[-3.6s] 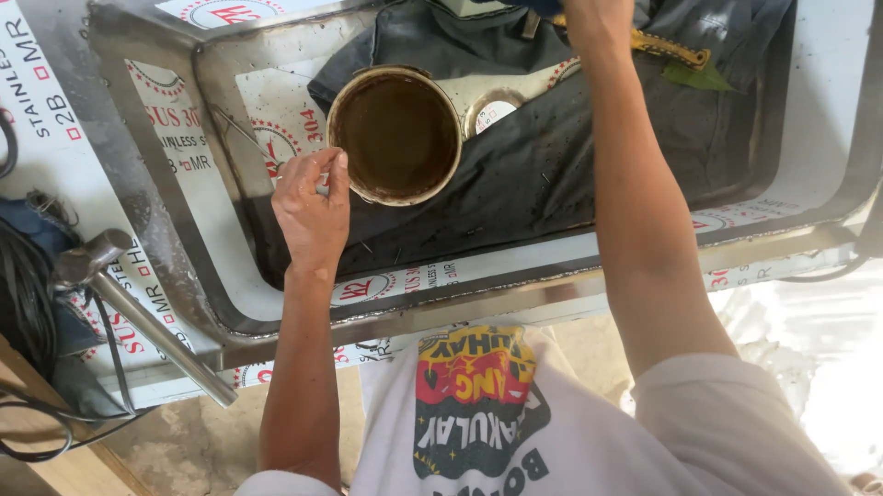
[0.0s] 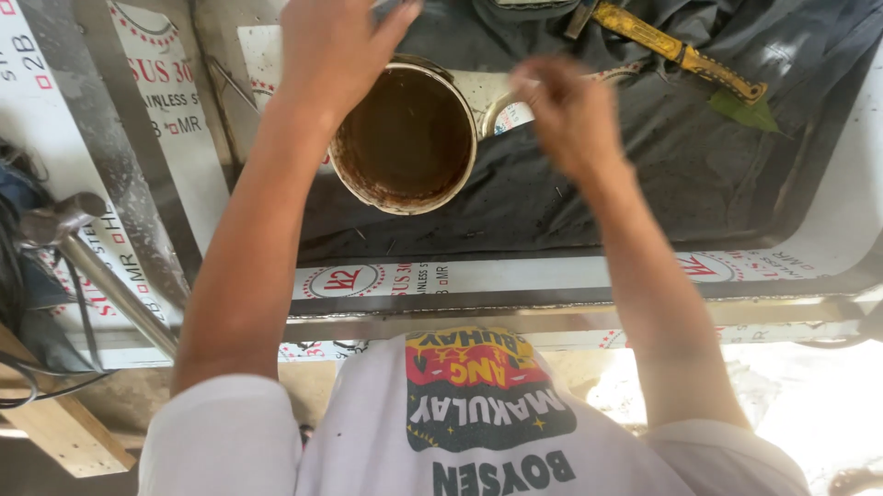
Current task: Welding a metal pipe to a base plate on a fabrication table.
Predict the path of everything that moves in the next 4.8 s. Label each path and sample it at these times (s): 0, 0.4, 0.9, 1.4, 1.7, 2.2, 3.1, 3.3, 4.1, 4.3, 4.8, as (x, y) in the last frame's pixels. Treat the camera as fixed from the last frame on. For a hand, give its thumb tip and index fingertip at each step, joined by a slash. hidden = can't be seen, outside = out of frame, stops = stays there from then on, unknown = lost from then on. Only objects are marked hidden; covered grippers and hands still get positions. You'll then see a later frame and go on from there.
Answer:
stained white bucket: (403, 135) (412, 96) (426, 125) (405, 183) (410, 208) (409, 183) stops
yellow-handled hammer: (662, 45) (662, 45) (662, 45) (662, 45) (662, 45) outside (594, 81) (566, 63) outside outside outside
dark gray cloth: (621, 152) (621, 152) (621, 152) (621, 152) (621, 152) (589, 89) (576, 50) (561, 38) (510, 5) (500, 7) (553, 32)
left hand: (408, 11)/outside (326, 124)/(318, 104) (306, 166)/(294, 145) (323, 224)/(304, 211) (328, 206)/(319, 217) (340, 88)/(314, 43) outside outside outside outside outside
right hand: (515, 86)/(518, 76) (460, 141)/(453, 134) (454, 166)/(439, 157) (444, 194)/(432, 168) (462, 204)/(452, 172) (631, 12)/outside (583, 97)/(592, 77) (556, 76)/(566, 56) (504, 7)/outside (510, 7)/outside (519, 6)/outside

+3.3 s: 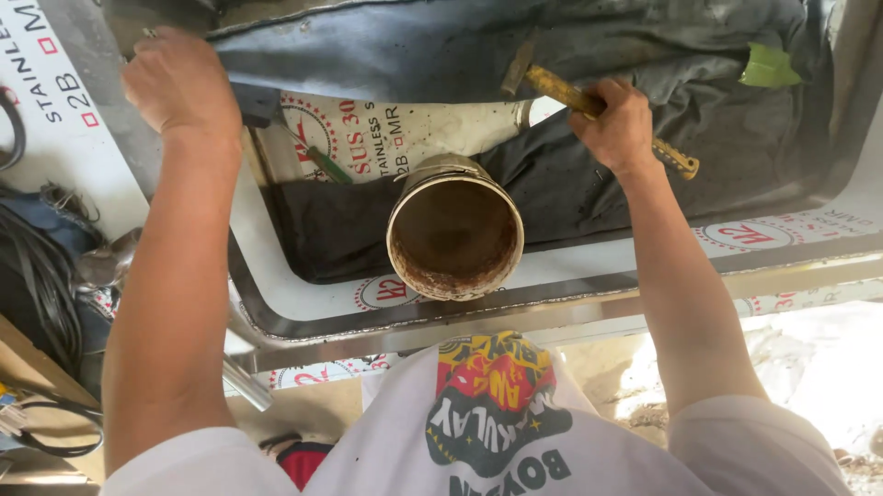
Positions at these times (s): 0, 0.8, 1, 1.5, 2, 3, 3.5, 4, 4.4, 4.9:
yellow-handled hammer: (596, 110) (538, 57) (537, 49) (550, 57) (551, 55) (574, 35) (560, 41) (559, 36) (553, 41) (553, 34)
dark gray cloth: (579, 76) (519, 53) (505, 56) (561, 65) (561, 75) (565, 76) (549, 72) (547, 69) (542, 72) (542, 61)
left hand: (180, 63)/(166, 51) (178, 105)/(176, 94) (187, 102)/(188, 93) (342, 34)/(330, 19) (333, 18)/outside (336, 29)/outside (296, 24)/outside (247, 25)/(233, 19) outside outside
right hand: (580, 113)/(588, 94) (525, 56)/(536, 35) (532, 57)/(540, 40) (540, 57)/(552, 37) (537, 60)/(553, 42) (548, 50)/(562, 25) (551, 55)/(562, 30) (548, 53)/(562, 29) (539, 53)/(555, 34) (539, 45)/(558, 31)

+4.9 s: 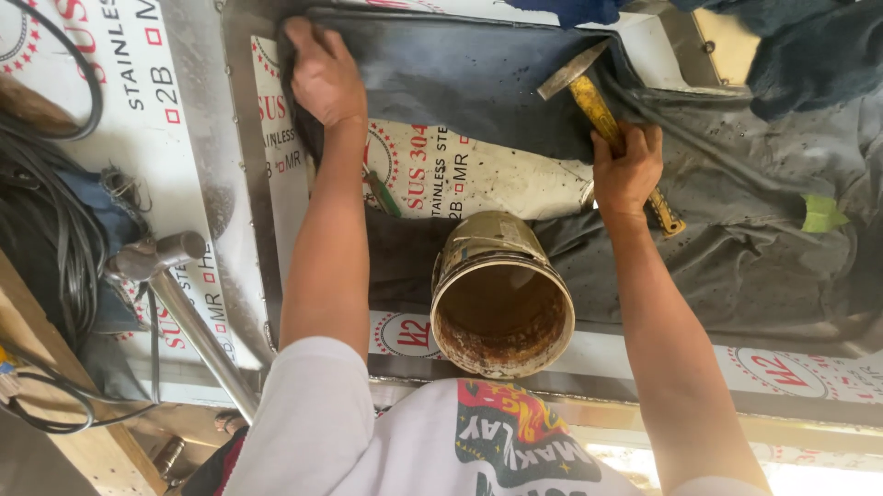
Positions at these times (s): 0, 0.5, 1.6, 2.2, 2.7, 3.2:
yellow-handled hammer: (614, 139) (606, 145) (611, 139) (612, 143) (607, 147) (610, 158)
left hand: (327, 28)/(307, 23) (339, 33)/(311, 35) (400, 34)/(337, 26) (369, 33)/(320, 28) (409, 54)/(361, 37) (405, 79)/(356, 41)
right hand: (596, 135)/(618, 127) (586, 138)/(615, 133) (587, 132)/(614, 129) (588, 135)/(615, 132) (577, 134)/(610, 123) (580, 129)/(619, 118)

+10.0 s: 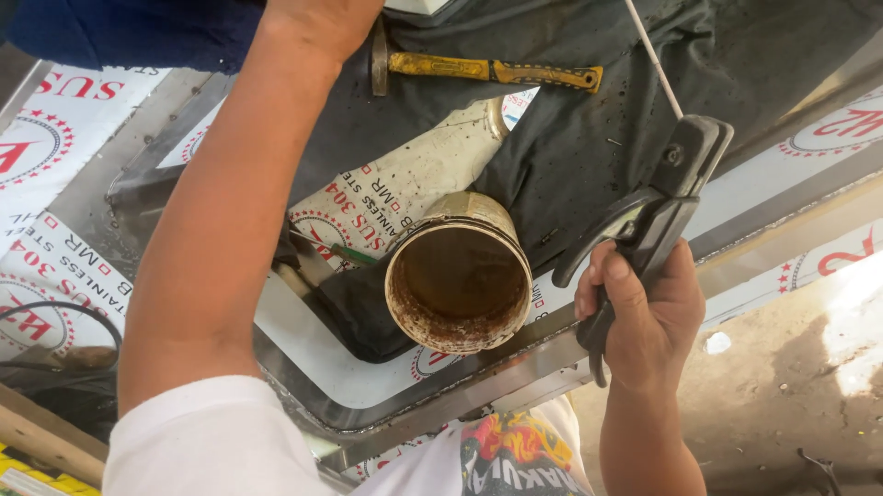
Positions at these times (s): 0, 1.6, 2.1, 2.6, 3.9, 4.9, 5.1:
stained white bucket: (458, 277) (458, 277) (458, 277) (458, 277) (419, 262) (354, 239) (354, 239)
black electrode holder with welding rod: (654, 220) (611, 231) (615, 220) (608, 221) (609, 235) (581, 231) (560, 227)
right hand: (620, 255)/(624, 244) (582, 269)/(580, 251) (580, 261)/(581, 241) (568, 255)/(577, 240) (567, 266)/(573, 251) (524, 261)/(540, 258) (513, 254)/(537, 245)

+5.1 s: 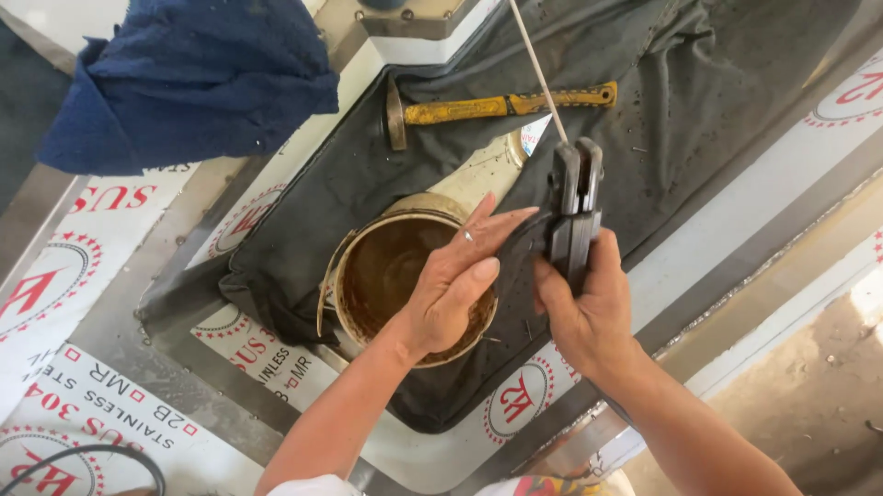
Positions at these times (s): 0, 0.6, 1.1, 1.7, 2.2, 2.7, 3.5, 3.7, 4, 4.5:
black electrode holder with welding rod: (574, 227) (575, 235) (569, 237) (564, 236) (568, 236) (567, 234) (560, 238) stops
left hand: (490, 264)/(530, 223) (501, 264)/(527, 222) (498, 261)/(520, 228) (495, 259)/(518, 233) (498, 263)/(520, 232) (498, 262)/(523, 230) (493, 263)/(517, 233) (488, 264)/(515, 236) (491, 264)/(515, 236) (488, 268)/(507, 251)

